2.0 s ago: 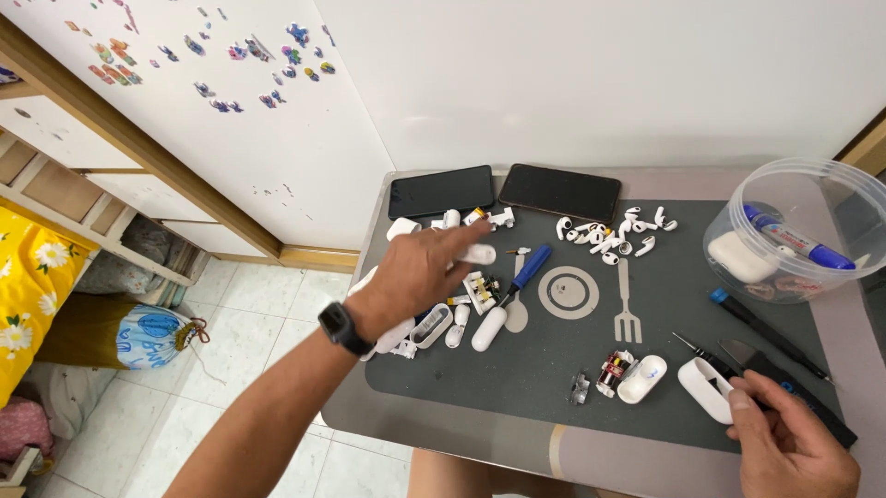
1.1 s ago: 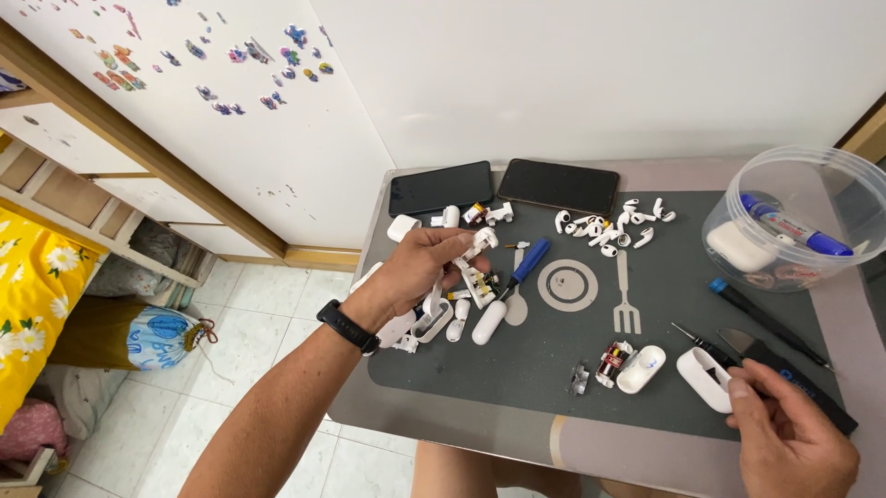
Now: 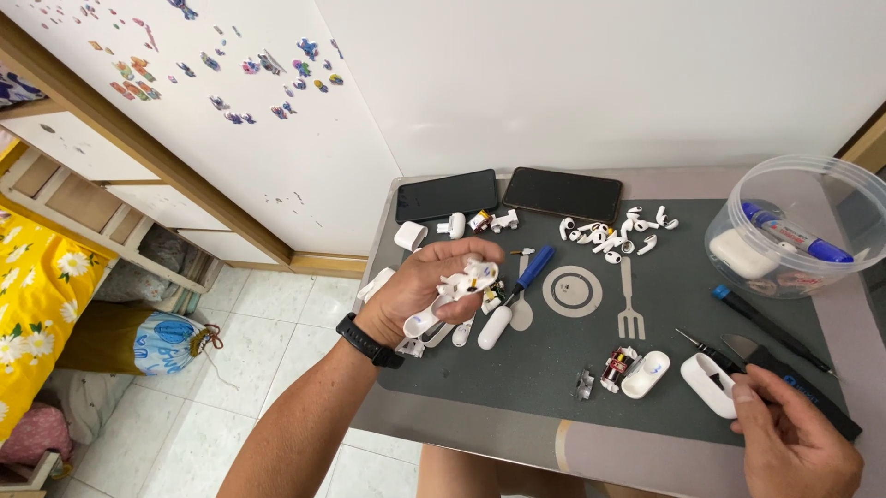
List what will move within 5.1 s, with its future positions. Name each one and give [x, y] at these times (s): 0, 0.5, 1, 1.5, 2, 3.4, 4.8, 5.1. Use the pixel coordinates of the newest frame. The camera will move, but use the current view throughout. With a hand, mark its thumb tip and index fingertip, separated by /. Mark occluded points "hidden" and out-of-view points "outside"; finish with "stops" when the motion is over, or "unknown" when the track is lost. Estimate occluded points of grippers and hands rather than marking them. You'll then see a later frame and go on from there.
white earbud case inner tray: [421, 321] [439, 282] hidden hidden hidden [448, 273] [551, 414] [578, 434]
white plastic internal frame: [469, 279] [470, 247] [505, 270] stops
left hand: [469, 260]/[500, 262] [466, 228]/[473, 244] [472, 244]/[483, 232] [408, 252]/[401, 264] [411, 245]/[415, 257] [440, 288]/[436, 283] [549, 434]/[538, 419] [577, 454]/[571, 428]
right hand: [738, 378]/[752, 366] [741, 380]/[752, 364] [742, 380]/[752, 365] [737, 383]/[759, 362] [744, 381]/[763, 363] [758, 382]/[772, 365] [705, 416]/[709, 394] [702, 415]/[709, 394]

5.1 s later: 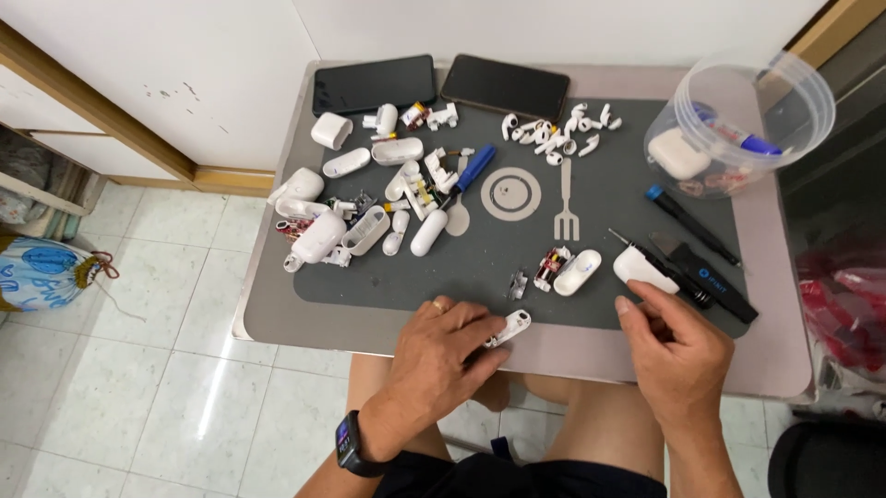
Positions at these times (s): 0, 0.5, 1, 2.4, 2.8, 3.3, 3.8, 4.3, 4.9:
white earbud case inner tray: [509, 328] [512, 323] [529, 331] [556, 321] stops
red circuit board with battery: [551, 267] [551, 267] [551, 267] [553, 258] [543, 246] [575, 268] [560, 282] [553, 301] [575, 308]
left hand: [507, 346]/[503, 322] [531, 353]/[508, 339] [520, 335]/[527, 304] [543, 263]/[538, 259] [533, 260]/[540, 233] [552, 274]/[566, 257] [534, 294]/[546, 273] [521, 289]/[541, 286] [537, 318]/[555, 295]
right hand: [625, 303]/[633, 283] [608, 322]/[615, 303] [540, 341]/[547, 339] [606, 332]/[604, 307] [601, 282]/[609, 256] [586, 278]/[593, 247] [583, 295]/[582, 273] [588, 316]/[582, 283] [601, 322]/[597, 293]

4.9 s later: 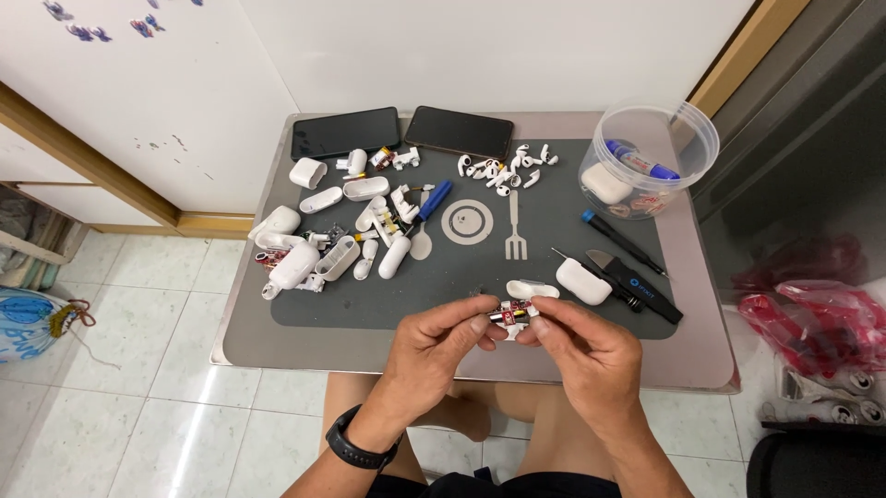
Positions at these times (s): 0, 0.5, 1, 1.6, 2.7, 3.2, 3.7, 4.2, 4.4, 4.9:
white earbud case inner tray: [511, 331] [511, 331] [511, 331] [511, 331] [511, 331] [496, 338] [486, 340] [459, 324] [461, 323] [453, 319]
red circuit board with battery: [514, 313] [511, 359] [554, 343] [562, 322] stops
small metal hinge: [475, 300] [475, 300] [475, 300] [464, 305] [446, 296] [465, 324] [461, 311] [440, 306] [405, 306] [395, 318]
left hand: [481, 323]/[498, 303] [493, 369]/[510, 349] [458, 321]/[456, 304] [461, 314]/[459, 298] [437, 300]/[440, 293] [470, 337]/[471, 317] [457, 329]/[465, 302] [429, 318]/[436, 305] [392, 322]/[408, 313] [384, 321]/[393, 313]
right hand: [537, 324]/[533, 299] [530, 369]/[527, 349] [571, 373]/[573, 340] [591, 330]/[585, 322] [530, 367]/[534, 346] [513, 354]/[503, 343] [506, 353]/[499, 338] [464, 331]/[466, 302] [442, 343]/[486, 294] [475, 328]/[467, 311]

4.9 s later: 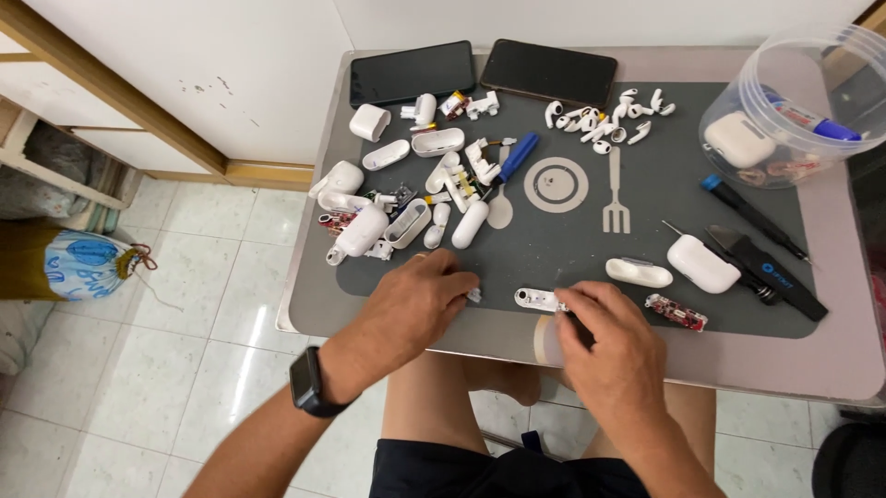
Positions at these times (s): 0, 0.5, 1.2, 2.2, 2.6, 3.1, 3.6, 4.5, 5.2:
white earbud case inner tray: [541, 299] [541, 318] [551, 315] [542, 318] [551, 307] [547, 310] [553, 306] [566, 297] [569, 302]
red circuit board with battery: [676, 311] [676, 311] [676, 311] [676, 311] [676, 311] [676, 311] [676, 311] [672, 307] [627, 293]
small metal hinge: [473, 293] [481, 283] [553, 301] [548, 308] [550, 301] [546, 302] [554, 299] [563, 293] [567, 297]
left hand: [462, 296]/[471, 287] [478, 293]/[463, 302] [543, 312]/[547, 305] [532, 329]/[542, 303] [551, 312]/[565, 297] [535, 295]/[568, 314] [553, 286]/[548, 294] [547, 304]/[561, 270] [548, 313]/[561, 273]
right hand: [568, 311]/[559, 292] [572, 312]/[553, 289] [567, 308]/[565, 293] [567, 311]/[560, 300] [572, 307]/[569, 304] [570, 307]/[567, 301] [571, 305]/[566, 298] [679, 322]/[680, 303] [641, 323]/[651, 290]

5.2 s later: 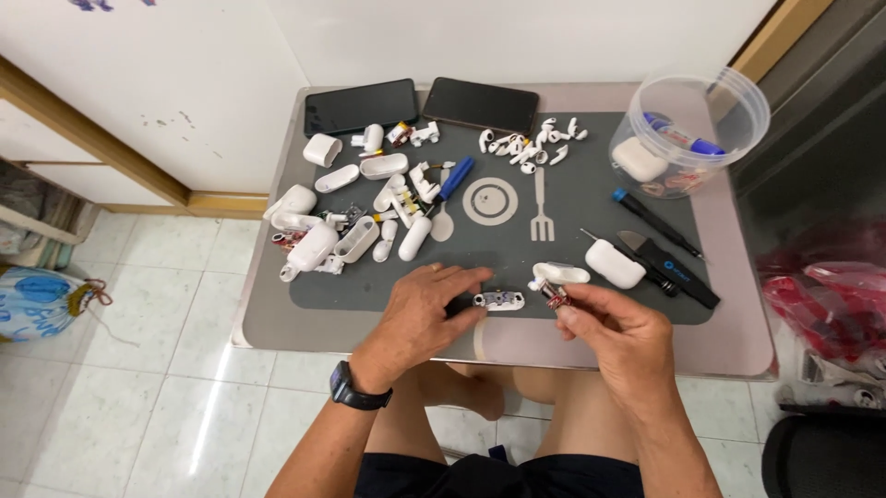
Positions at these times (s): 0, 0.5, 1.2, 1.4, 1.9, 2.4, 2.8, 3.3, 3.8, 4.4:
red circuit board with battery: [551, 292] [507, 286] [497, 296] stops
left hand: [483, 313]/[491, 276] [484, 311]/[490, 270] [484, 307]/[493, 284] [482, 304]/[493, 285] [479, 303]/[489, 285] [480, 309]/[491, 286] [480, 307]/[491, 285] [481, 309]/[490, 291] stops
right hand: [563, 317]/[571, 288] [529, 297]/[521, 276] [522, 300]/[502, 285] [520, 297]/[501, 287] [518, 298]/[501, 286] [517, 300]/[498, 274] [514, 310]/[507, 279] [510, 304]/[502, 272] [512, 305]/[504, 268] [514, 302]/[503, 279]

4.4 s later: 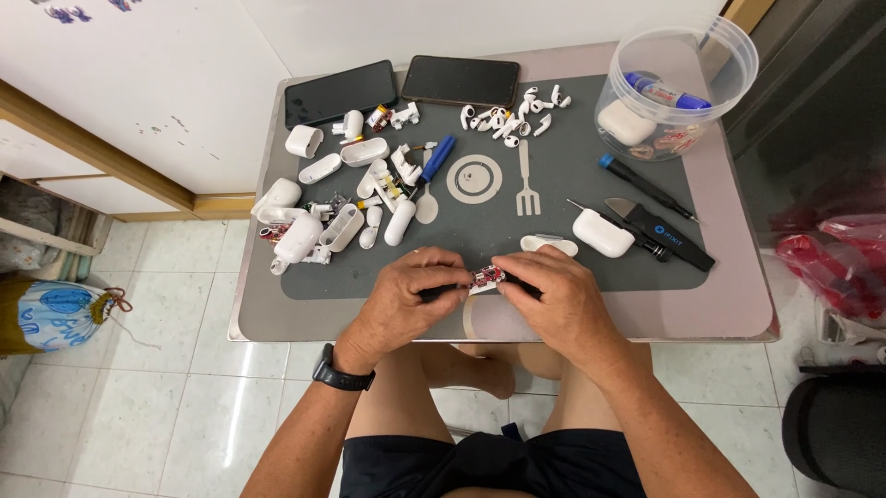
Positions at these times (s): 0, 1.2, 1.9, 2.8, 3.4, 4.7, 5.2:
white earbud case inner tray: [483, 286] [472, 289] [497, 274] [494, 269] [478, 297] [485, 290] [487, 288]
left hand: [469, 292]/[477, 276] [469, 298]/[470, 273] [489, 282]/[480, 249] [497, 272]/[485, 253] [470, 323]/[466, 270] [484, 294]/[491, 288] [484, 292]/[492, 285]
right hand: [502, 281]/[488, 258] [496, 280]/[481, 268] [503, 288]/[509, 268] [490, 289]/[499, 279] [498, 282]/[485, 262] [493, 300]/[502, 283] [495, 300]/[499, 288]

